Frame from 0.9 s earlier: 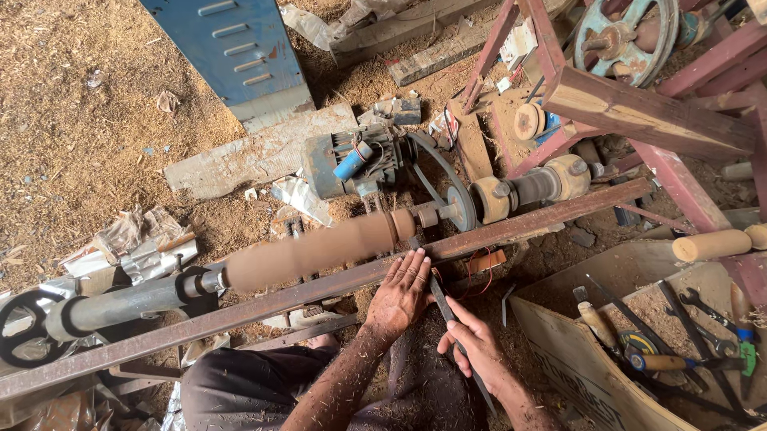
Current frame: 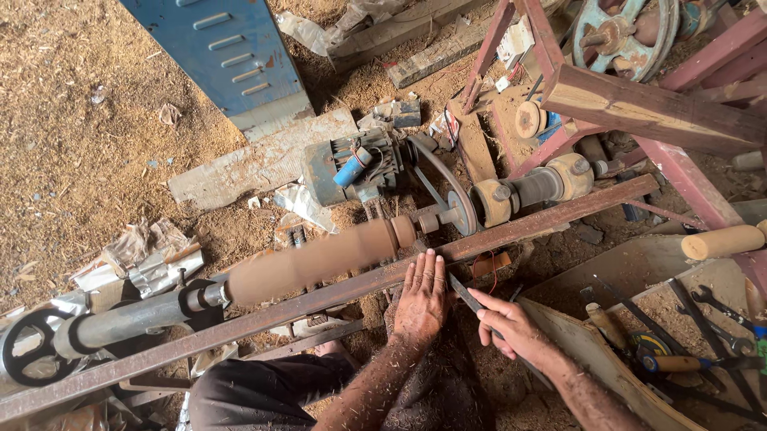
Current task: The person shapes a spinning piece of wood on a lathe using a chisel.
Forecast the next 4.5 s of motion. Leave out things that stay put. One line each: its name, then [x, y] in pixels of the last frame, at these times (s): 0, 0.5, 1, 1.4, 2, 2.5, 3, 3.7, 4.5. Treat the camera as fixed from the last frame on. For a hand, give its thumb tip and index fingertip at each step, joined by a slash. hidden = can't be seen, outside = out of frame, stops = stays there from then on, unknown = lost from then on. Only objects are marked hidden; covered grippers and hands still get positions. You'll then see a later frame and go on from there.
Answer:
long metal chisel: [485, 317] [497, 298] [497, 288] [495, 296] [491, 272] [490, 268] [486, 276] [483, 276] [473, 293]
left hand: [455, 291]/[437, 255] [467, 280]/[444, 246] [469, 275]/[446, 242] [469, 277]/[446, 242] [471, 280]/[443, 241] [472, 281]/[442, 240] [468, 283]/[440, 240] [467, 283]/[439, 240] [455, 291]/[436, 252]
right hand: [484, 314]/[474, 290] [498, 297]/[484, 275] [499, 290]/[483, 268] [492, 299]/[481, 274] [497, 280]/[488, 258] [496, 277]/[485, 256] [490, 280]/[481, 261] [485, 280]/[480, 261] [476, 302]/[476, 278]

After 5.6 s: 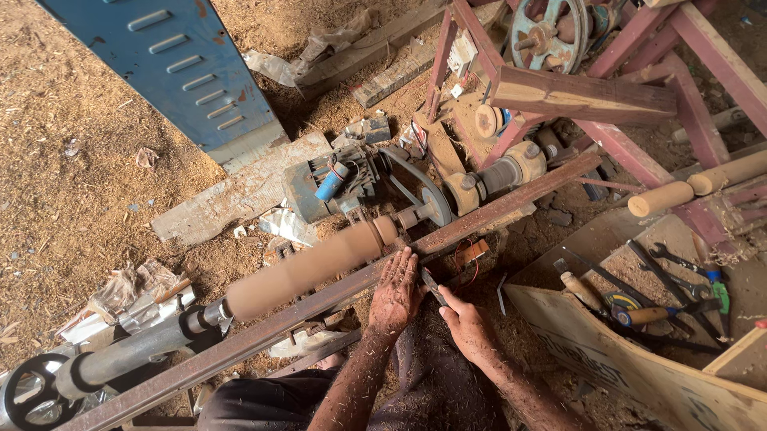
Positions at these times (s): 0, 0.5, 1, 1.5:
long metal chisel: [442, 302] [437, 311] [430, 315] [421, 319]
left hand: [425, 285]/[412, 253] [418, 289]/[407, 256] [412, 293]/[405, 258] [403, 293]/[402, 259]
right hand: [443, 310]/[444, 288] [434, 317]/[436, 291] [427, 324]/[431, 297] [416, 329]/[423, 299]

